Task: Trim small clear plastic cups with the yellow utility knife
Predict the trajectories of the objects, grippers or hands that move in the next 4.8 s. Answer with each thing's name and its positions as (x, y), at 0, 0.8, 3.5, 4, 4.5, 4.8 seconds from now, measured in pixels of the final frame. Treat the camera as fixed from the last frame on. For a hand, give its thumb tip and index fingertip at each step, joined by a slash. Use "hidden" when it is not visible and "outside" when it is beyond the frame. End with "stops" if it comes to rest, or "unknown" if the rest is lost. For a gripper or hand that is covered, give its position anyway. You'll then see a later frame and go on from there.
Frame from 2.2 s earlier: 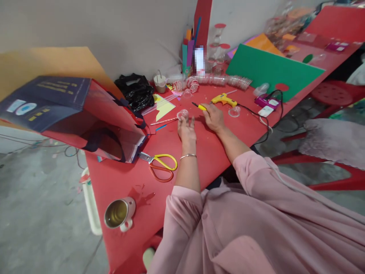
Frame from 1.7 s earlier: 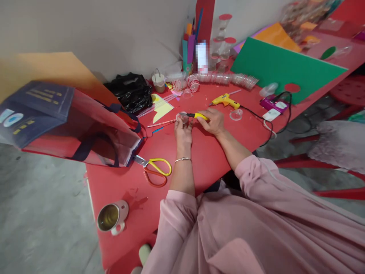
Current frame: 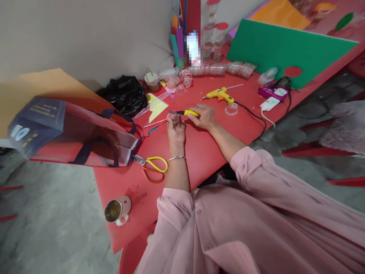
yellow utility knife: (186, 113) (185, 115) (185, 119) (187, 121) (188, 127) (188, 124)
small clear plastic cup: (173, 117) (171, 117) (171, 121) (171, 121) (171, 126) (172, 122)
left hand: (168, 117)/(173, 114) (170, 117)/(171, 115) (175, 116)/(174, 120) (176, 118)/(174, 119) (181, 120)/(177, 123) (180, 118)/(176, 121)

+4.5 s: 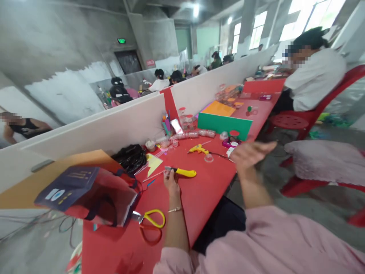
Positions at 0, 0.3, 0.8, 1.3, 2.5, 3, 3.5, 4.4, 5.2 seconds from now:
yellow utility knife: (181, 171) (181, 169) (181, 159) (184, 161) (185, 160) (186, 161) (186, 161) (188, 158) (185, 165)
small clear plastic cup: (168, 172) (169, 169) (170, 163) (169, 163) (170, 164) (171, 163) (171, 165) (172, 167) (169, 169)
left hand: (175, 167)/(172, 170) (174, 166)/(172, 168) (169, 163)/(171, 164) (168, 162)/(171, 164) (171, 163)/(170, 163) (176, 164)/(173, 165) (177, 165)/(175, 169) (177, 163)/(174, 168) (173, 165)/(171, 169)
right hand: (223, 140)/(215, 144) (180, 169)/(177, 157) (183, 164)/(180, 158) (186, 163)/(182, 159) (187, 162)/(182, 158) (187, 162)/(183, 159) (187, 163)/(183, 159) (188, 159)/(186, 156) (186, 166)/(181, 162)

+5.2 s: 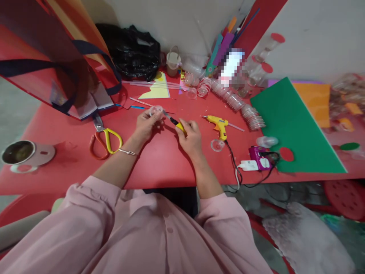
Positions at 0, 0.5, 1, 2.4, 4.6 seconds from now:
left hand: (163, 112)/(160, 114) (163, 114)/(158, 106) (170, 125)/(163, 111) (173, 125)/(164, 114) (172, 122)/(164, 112)

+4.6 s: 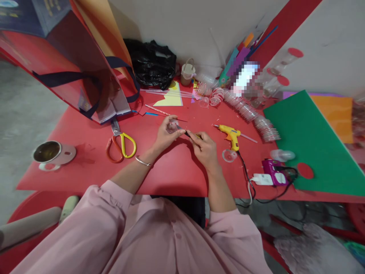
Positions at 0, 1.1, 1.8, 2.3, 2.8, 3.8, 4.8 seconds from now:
right hand: (192, 140)/(187, 131) (193, 141)/(187, 132) (195, 141)/(188, 132) (197, 143)/(189, 130) (196, 141)/(192, 125) (193, 139)/(189, 131) (197, 137)/(192, 135)

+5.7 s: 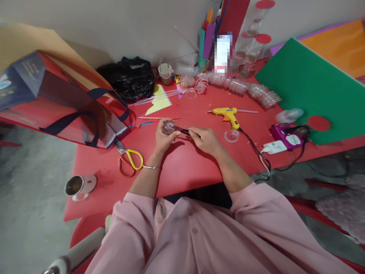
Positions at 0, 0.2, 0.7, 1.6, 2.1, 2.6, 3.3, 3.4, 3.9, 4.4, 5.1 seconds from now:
left hand: (182, 133)/(172, 122) (181, 133)/(174, 123) (176, 128)/(174, 123) (178, 130)/(171, 122) (178, 130)/(169, 118) unknown

